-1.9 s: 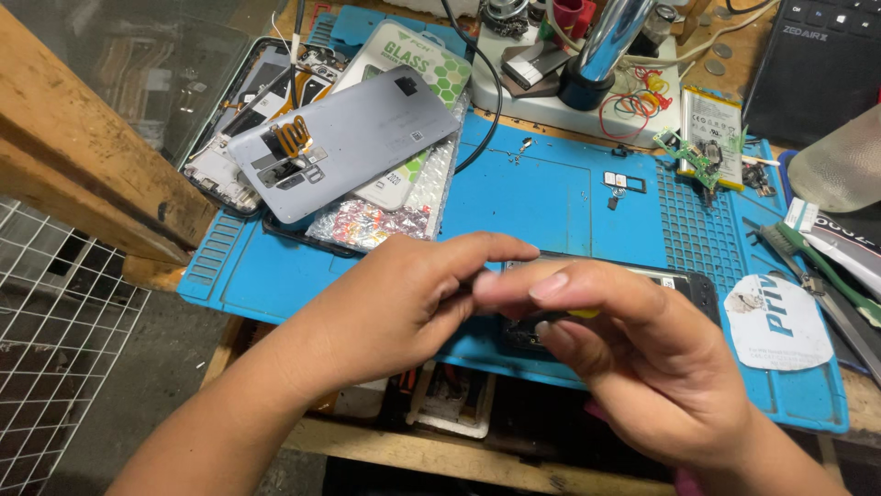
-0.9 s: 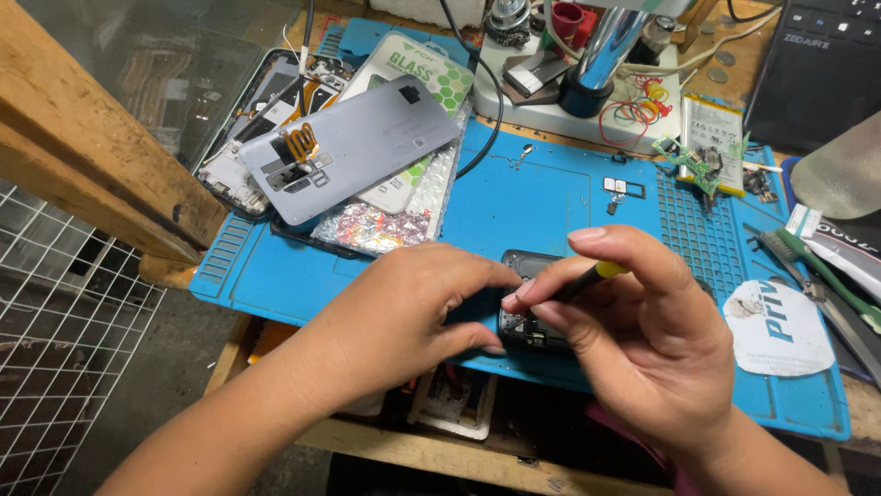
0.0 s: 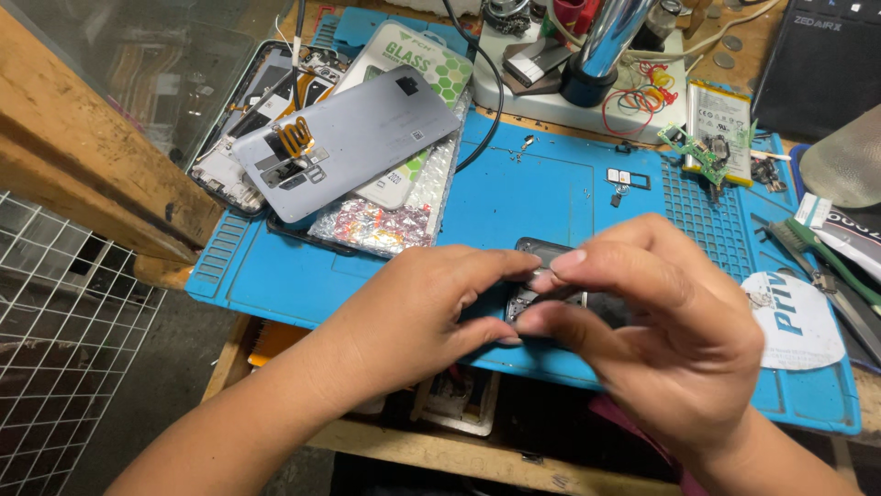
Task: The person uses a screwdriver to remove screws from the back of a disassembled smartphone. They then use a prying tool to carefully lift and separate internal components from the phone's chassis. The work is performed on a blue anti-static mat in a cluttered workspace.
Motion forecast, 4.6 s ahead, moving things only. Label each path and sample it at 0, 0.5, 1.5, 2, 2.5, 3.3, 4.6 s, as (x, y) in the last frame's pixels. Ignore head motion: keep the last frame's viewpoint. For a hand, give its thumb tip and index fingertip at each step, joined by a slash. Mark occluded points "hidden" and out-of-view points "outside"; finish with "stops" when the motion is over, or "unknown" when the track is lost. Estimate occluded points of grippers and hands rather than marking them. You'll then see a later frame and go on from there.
black and yellow screwdriver: (548, 292) (534, 304) (845, 195) (611, 214) (566, 253) (553, 258) (556, 266)
black smartphone with back removed: (608, 300) (616, 300) (615, 317) (608, 302) (590, 296) (603, 295) (600, 294)
left hand: (515, 340)/(533, 267) (495, 347)/(498, 318) (588, 188)/(593, 192) (517, 356)/(559, 234) (503, 348)/(523, 216) (502, 288)/(530, 209) (513, 345)/(526, 246)
right hand: (549, 317)/(561, 259) (550, 317)/(545, 264) (816, 209)/outside (591, 241)/(639, 148) (559, 279)/(583, 199) (547, 273)/(557, 211) (568, 291)/(567, 215)

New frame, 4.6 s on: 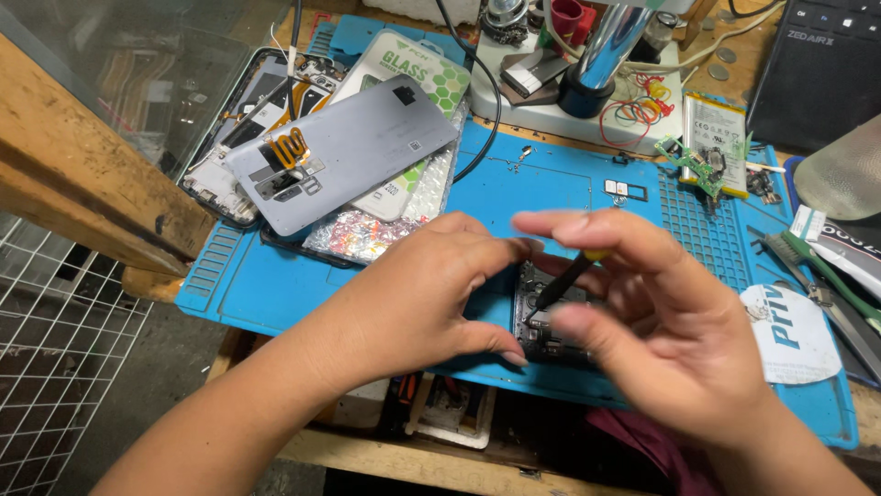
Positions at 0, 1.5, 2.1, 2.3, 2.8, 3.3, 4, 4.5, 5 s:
black and yellow screwdriver: (562, 287) (626, 252) (601, 248) (598, 261) (621, 247) (607, 249) (607, 243) (677, 222) (800, 209)
black smartphone with back removed: (606, 313) (619, 320) (619, 320) (625, 320) stops
left hand: (517, 365)/(530, 264) (618, 206)/(629, 177) (537, 282)/(566, 196) (557, 293)/(594, 196) (594, 284)/(636, 175) (598, 293)/(629, 188) (538, 281)/(551, 262) (581, 282)/(579, 265) (597, 194)/(600, 199)
right hand: (574, 312)/(574, 236) (606, 271)/(649, 191) (589, 264)/(605, 210) (617, 275)/(610, 223) (627, 261)/(620, 209) (610, 272)/(618, 203) (597, 275)/(615, 188) (658, 240)/(732, 156) (753, 212)/(876, 148)

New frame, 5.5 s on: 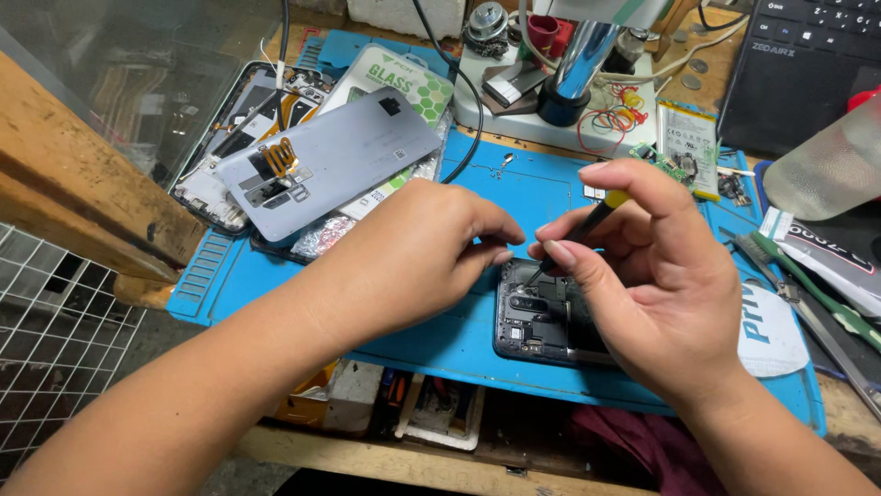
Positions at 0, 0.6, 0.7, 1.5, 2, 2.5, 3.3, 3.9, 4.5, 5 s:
black and yellow screwdriver: (578, 231) (555, 250) (552, 247) (572, 246) (576, 243) (643, 239) (610, 237) (610, 228) stops
black smartphone with back removed: (589, 317) (590, 316) (592, 319) (605, 318) (602, 318) (615, 316) (615, 316) (614, 319) (616, 329) (601, 323)
left hand: (506, 257)/(520, 235) (516, 280)/(543, 202) (518, 279)/(550, 181) (561, 278)/(577, 166) (520, 286)/(521, 273) (510, 281)/(518, 274) (556, 217)/(586, 191) (591, 272)/(634, 191) (612, 289)/(618, 190) (556, 262)/(563, 244)
right hand: (564, 254)/(595, 171) (541, 271)/(556, 216) (552, 263)/(546, 222) (590, 240)/(584, 204) (569, 271)/(578, 206) (636, 249)/(661, 197) (604, 251)/(603, 209) (623, 225)/(616, 169) (610, 239)/(610, 181) (609, 254)/(619, 182)

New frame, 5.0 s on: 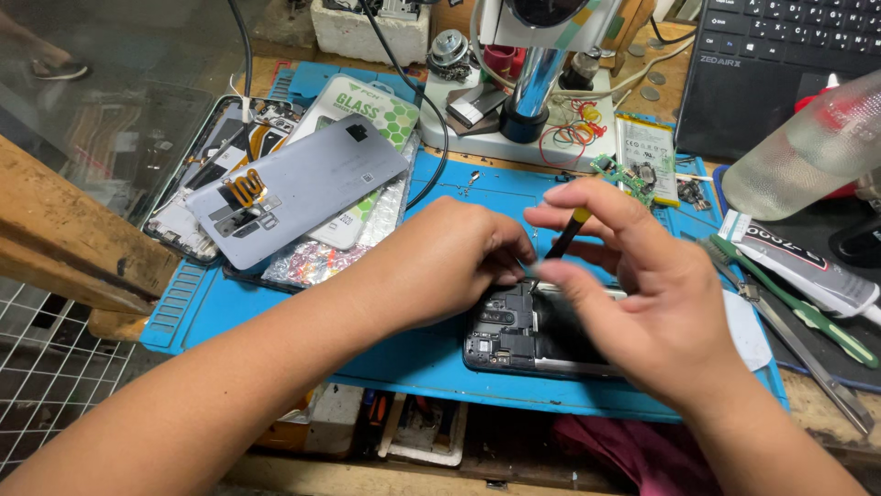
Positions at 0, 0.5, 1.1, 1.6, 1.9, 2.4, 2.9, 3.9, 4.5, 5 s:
black and yellow screwdriver: (562, 241) (609, 218) (572, 248) (504, 236) (480, 256) (476, 233) (493, 232) (525, 213) (505, 237) (484, 263)
black smartphone with back removed: (569, 329) (560, 326) (560, 326) (560, 326) (560, 326) (546, 325) (551, 326) (561, 322) (552, 324) (551, 320)
left hand: (516, 274)/(523, 256) (543, 290)/(548, 264) (525, 227)/(540, 213) (456, 240)/(467, 222) (443, 270)/(470, 227) (471, 271)/(494, 184) (485, 275)/(496, 197) (455, 282)/(460, 281) stops
right hand: (559, 264)/(560, 197) (589, 234)/(643, 152) (557, 267)/(596, 191) (491, 260)/(507, 186) (472, 283)/(477, 220) (475, 261)/(464, 202) (484, 258)/(479, 188) (516, 234)/(520, 163) (504, 257)/(509, 189) (483, 293)/(473, 242)

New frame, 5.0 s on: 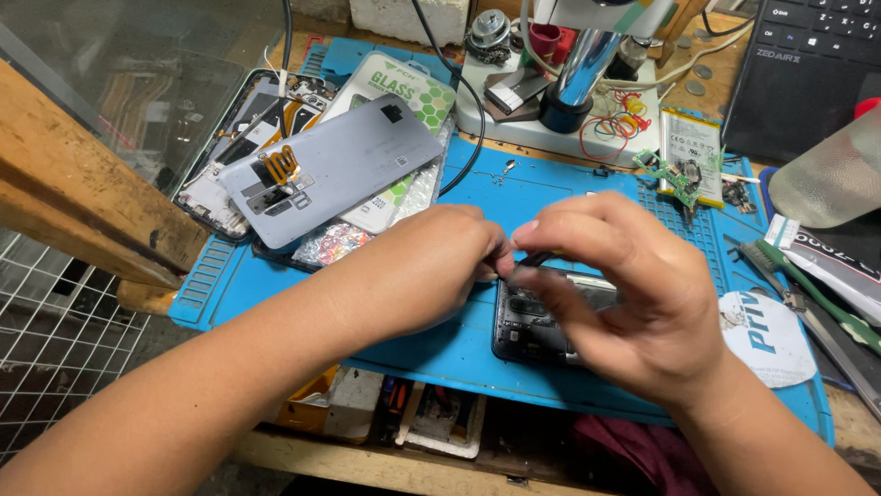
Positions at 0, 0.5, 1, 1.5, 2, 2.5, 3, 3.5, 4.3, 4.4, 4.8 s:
black and yellow screwdriver: (534, 259) (523, 255) (591, 225) (619, 212) (559, 212) (543, 218) (535, 215) (534, 220) (544, 209) (534, 223) (562, 199)
left hand: (489, 271)/(490, 271) (483, 269)/(492, 270) (494, 272)/(492, 268) (554, 211)/(544, 208) (507, 263)/(517, 222) (506, 369)/(513, 206) (513, 375)/(516, 198) (512, 372)/(510, 195) (511, 371)/(503, 189) (509, 371)/(500, 191) (507, 369)/(495, 187)
right hand: (529, 290)/(527, 236) (541, 281)/(520, 239) (592, 238)/(619, 179) (602, 224)/(634, 155) (553, 220)/(569, 155) (537, 235)/(546, 168) (525, 227)/(524, 166) (536, 233)/(532, 168) (529, 238)/(535, 163) (537, 235)/(535, 165) (556, 217)/(577, 135)

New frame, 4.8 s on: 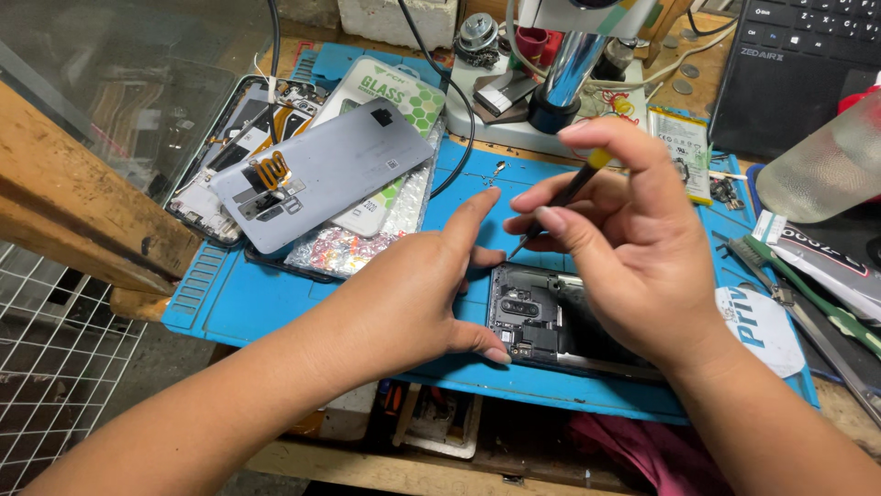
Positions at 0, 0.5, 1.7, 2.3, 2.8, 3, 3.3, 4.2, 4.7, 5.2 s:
black and yellow screwdriver: (557, 201) (735, 179) (764, 260) (685, 280) (684, 280) (686, 273) (692, 273) (691, 281) (703, 277) (738, 290)
black smartphone with back removed: (588, 324) (602, 334) (603, 337) (561, 354) (549, 358) (551, 361) (546, 361) (540, 361) (536, 358) (534, 353)
left hand: (504, 370)/(492, 190) (598, 240)/(588, 229) (617, 406)/(630, 301) (571, 428)/(594, 318) (608, 306)/(571, 288) (645, 312)/(683, 258) (664, 326)/(651, 263) (596, 307)/(619, 306) (604, 305)/(618, 301) (596, 249)/(600, 244)
right hand: (552, 220)/(572, 139) (721, 186)/(813, 114) (751, 271)/(806, 210) (676, 294)/(697, 252) (673, 282)/(692, 232) (696, 275)/(698, 230) (698, 274)/(702, 225) (693, 303)/(718, 237) (686, 298)/(727, 229) (713, 301)/(771, 240)

